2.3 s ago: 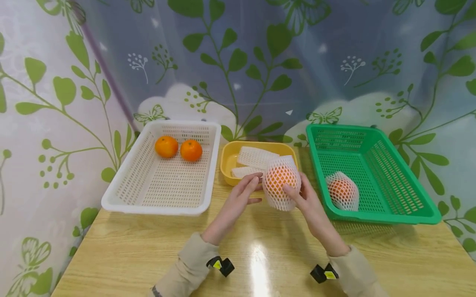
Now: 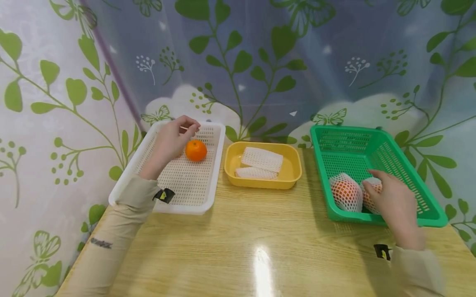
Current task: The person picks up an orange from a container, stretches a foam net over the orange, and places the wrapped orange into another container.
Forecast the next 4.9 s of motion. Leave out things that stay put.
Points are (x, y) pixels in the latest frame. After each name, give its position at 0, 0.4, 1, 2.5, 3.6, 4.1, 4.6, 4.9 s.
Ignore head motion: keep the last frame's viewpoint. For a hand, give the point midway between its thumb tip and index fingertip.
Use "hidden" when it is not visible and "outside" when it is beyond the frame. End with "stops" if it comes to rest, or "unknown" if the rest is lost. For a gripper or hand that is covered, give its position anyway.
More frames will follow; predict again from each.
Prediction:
orange: (196, 150) (196, 150) (197, 150) (241, 155) (267, 187) (267, 203) (265, 210) (264, 211)
left hand: (200, 129) (201, 130) (205, 147) (244, 151) (267, 183) (268, 199) (267, 203) (264, 203)
right hand: (359, 176) (330, 173) (287, 177) (247, 159) (268, 185) (267, 201) (265, 206) (269, 201)

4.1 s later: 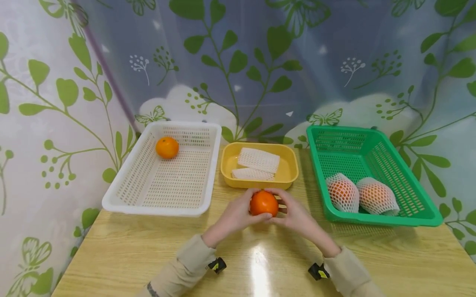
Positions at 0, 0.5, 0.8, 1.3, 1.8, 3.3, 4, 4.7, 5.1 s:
orange: (263, 205) (262, 212) (261, 213) (263, 214) stops
white foam net: (259, 159) (259, 159) (259, 159) (259, 159) (253, 158) (270, 137) (270, 140) (264, 164) (258, 168)
left hand: (265, 200) (264, 204) (261, 205) (263, 205) (263, 206) (263, 206) (259, 184) (251, 169) (253, 172)
right hand: (264, 203) (261, 208) (266, 203) (267, 171) (262, 161) (280, 145) (279, 151) (267, 173) (268, 172)

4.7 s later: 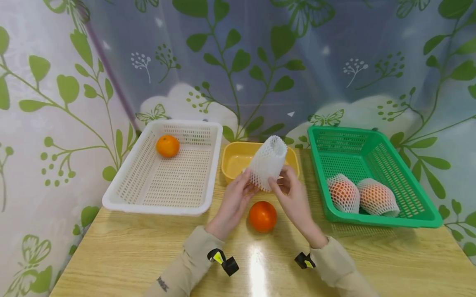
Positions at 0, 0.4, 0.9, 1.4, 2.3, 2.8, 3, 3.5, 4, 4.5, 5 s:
orange: (263, 217) (263, 217) (263, 217) (263, 217) (263, 217) (263, 216) (262, 215) (262, 215) (260, 206) stops
white foam net: (267, 163) (261, 168) (265, 177) (259, 187) (264, 202) (262, 211) (262, 212) (262, 212) (261, 205) stops
left hand: (252, 169) (254, 171) (259, 171) (261, 181) (253, 193) (251, 199) (250, 200) (251, 200) (249, 186) (255, 186) (255, 184)
right hand: (268, 173) (269, 172) (270, 172) (267, 182) (275, 193) (273, 200) (273, 201) (272, 201) (271, 190) stops

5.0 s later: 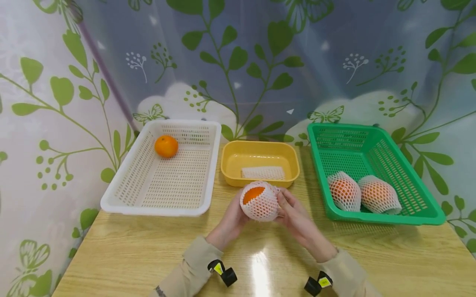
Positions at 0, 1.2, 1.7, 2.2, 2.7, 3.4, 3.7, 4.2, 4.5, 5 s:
orange: (260, 202) (268, 195) (274, 192) (271, 198) (274, 194) (324, 170) (361, 155) (354, 162) (349, 168) (349, 167)
white foam net: (260, 202) (268, 197) (274, 195) (271, 201) (274, 196) (324, 170) (360, 155) (352, 161) (347, 167) (348, 167)
left hand: (254, 184) (255, 181) (260, 177) (265, 179) (269, 180) (267, 185) (266, 186) (266, 187) (266, 188) (253, 176)
right hand: (273, 190) (268, 188) (278, 184) (268, 189) (274, 186) (321, 161) (352, 152) (347, 158) (344, 161) (341, 163)

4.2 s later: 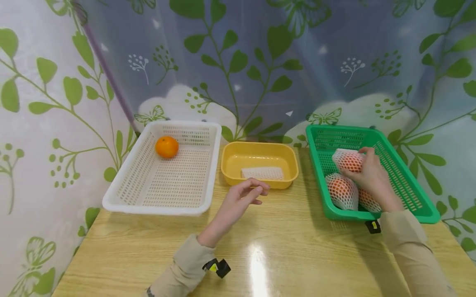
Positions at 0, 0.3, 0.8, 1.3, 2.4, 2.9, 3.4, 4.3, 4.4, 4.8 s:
orange: (167, 148) (167, 148) (167, 148) (167, 148) (168, 148) (171, 150) (187, 141) (232, 161) (235, 164) (249, 166)
left hand: (265, 186) (266, 187) (253, 176) (209, 140) (176, 136) (181, 147) (193, 135) (233, 160) (236, 162) (246, 168)
right hand: (345, 159) (341, 162) (339, 164) (324, 170) (244, 176) (230, 178) (223, 177) (238, 158) (238, 159) (251, 164)

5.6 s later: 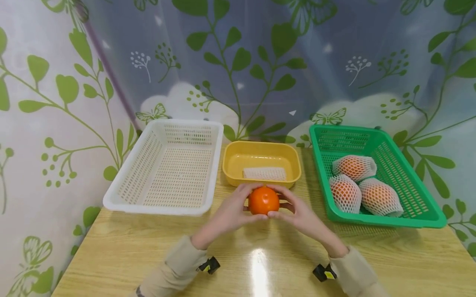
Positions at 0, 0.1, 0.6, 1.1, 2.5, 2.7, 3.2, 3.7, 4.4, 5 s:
orange: (263, 202) (262, 206) (260, 214) (259, 216) (261, 219) stops
white foam net: (265, 173) (265, 173) (265, 173) (265, 173) (257, 173) (259, 172) (256, 148) (263, 147) (265, 167) (267, 186)
left hand: (264, 198) (264, 202) (261, 208) stops
right hand: (266, 197) (265, 201) (260, 206) (265, 195) (264, 168) (266, 168) (268, 150) (270, 150) (268, 173) (266, 182)

